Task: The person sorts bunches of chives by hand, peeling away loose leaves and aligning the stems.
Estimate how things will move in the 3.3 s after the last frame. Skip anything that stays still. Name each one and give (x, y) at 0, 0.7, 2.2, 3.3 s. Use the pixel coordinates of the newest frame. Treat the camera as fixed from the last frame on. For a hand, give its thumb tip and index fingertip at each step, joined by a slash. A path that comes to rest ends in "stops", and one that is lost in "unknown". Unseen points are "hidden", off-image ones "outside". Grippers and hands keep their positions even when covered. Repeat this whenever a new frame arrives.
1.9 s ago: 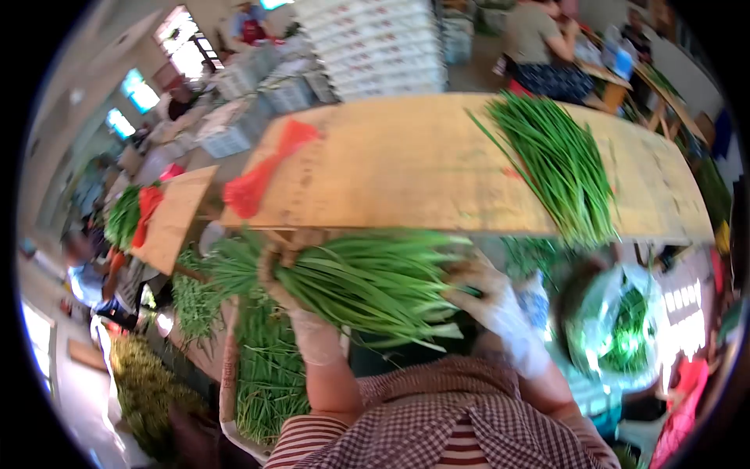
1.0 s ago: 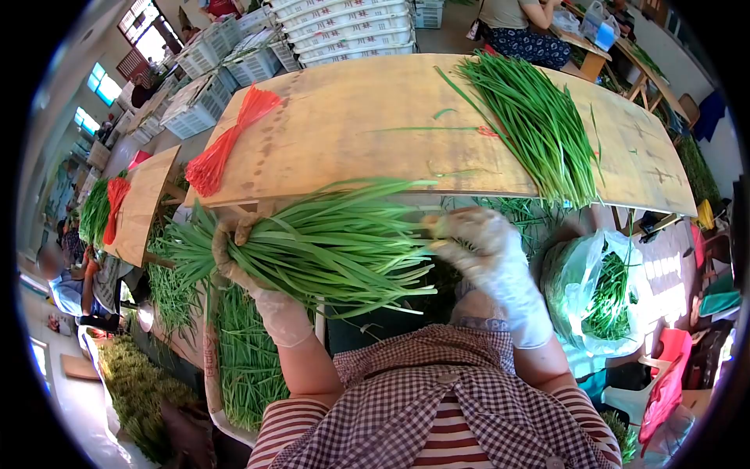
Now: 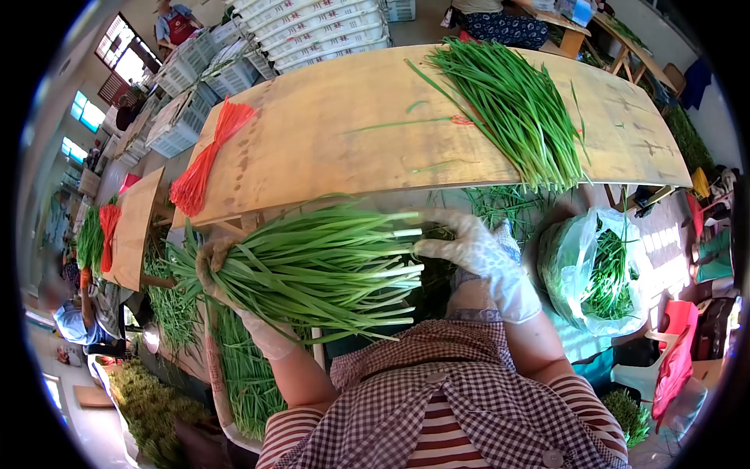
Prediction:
bunch of green chives: (305, 267) (323, 267) (315, 268) (316, 270)
left hand: (200, 263)/(201, 262) (214, 254)/(217, 254) (206, 241)/(210, 243) (205, 248)/(209, 252)
right hand: (422, 247)/(417, 226) (404, 251)/(399, 230) (436, 234)/(426, 227) (408, 291)/(402, 267)

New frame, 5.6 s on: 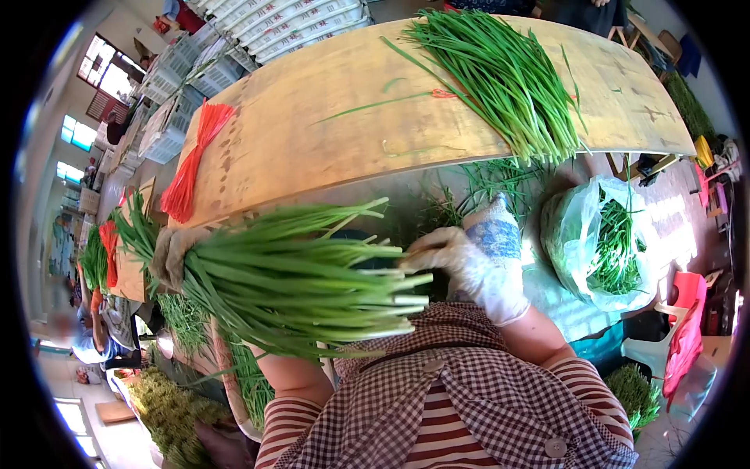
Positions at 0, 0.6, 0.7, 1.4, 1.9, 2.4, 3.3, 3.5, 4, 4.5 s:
bunch of green chives: (287, 279) (283, 205) (284, 203) (282, 212) (267, 211) (259, 198) (254, 189) (262, 181) (267, 187) (274, 183)
left hand: (149, 265)/(155, 267) (185, 221)/(199, 198) (190, 221)/(205, 199) (182, 225)/(190, 213) (166, 235)/(172, 218) (166, 235)/(166, 210) (164, 227)/(169, 205) (172, 225)/(177, 199) (180, 218)/(188, 195) (182, 218)/(188, 195)
right hand: (415, 259)/(406, 257) (436, 235)/(435, 216) (429, 235)/(425, 225) (476, 204)/(467, 192) (456, 235)/(456, 222) (392, 236)/(382, 213) (427, 238)/(431, 226) (400, 234)/(395, 212) (373, 243)/(383, 238) (353, 249)/(344, 241)

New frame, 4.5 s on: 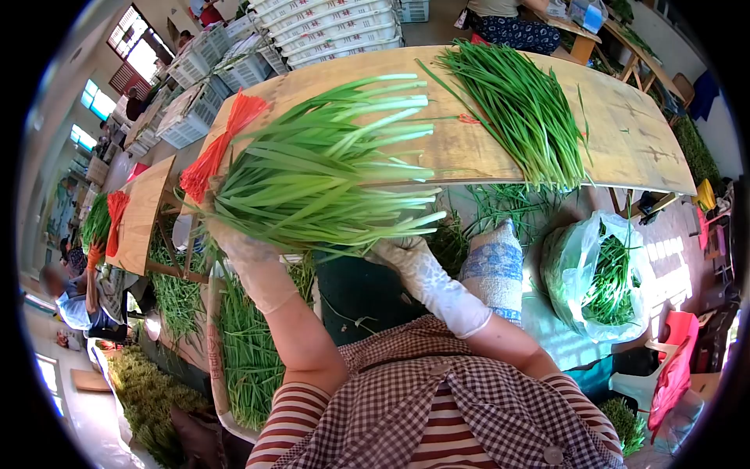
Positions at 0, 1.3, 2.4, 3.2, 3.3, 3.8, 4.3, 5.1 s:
bunch of green chives: (311, 174) (307, 187) (266, 215) (282, 222) (277, 223) (270, 225) (302, 227) (302, 218)
left hand: (216, 189)/(225, 169) (211, 209)/(221, 181) (171, 223)/(174, 214) (192, 216)/(204, 219) (192, 215)/(203, 218) (173, 227)/(181, 227) (207, 220)/(220, 226) (198, 214)/(214, 217)
right hand: (377, 244)/(368, 237) (407, 259)/(399, 257) (502, 212)/(497, 211) (373, 263)/(363, 253) (366, 270)/(364, 260) (438, 265)/(442, 261) (421, 249)/(413, 232) (375, 322)/(358, 316)

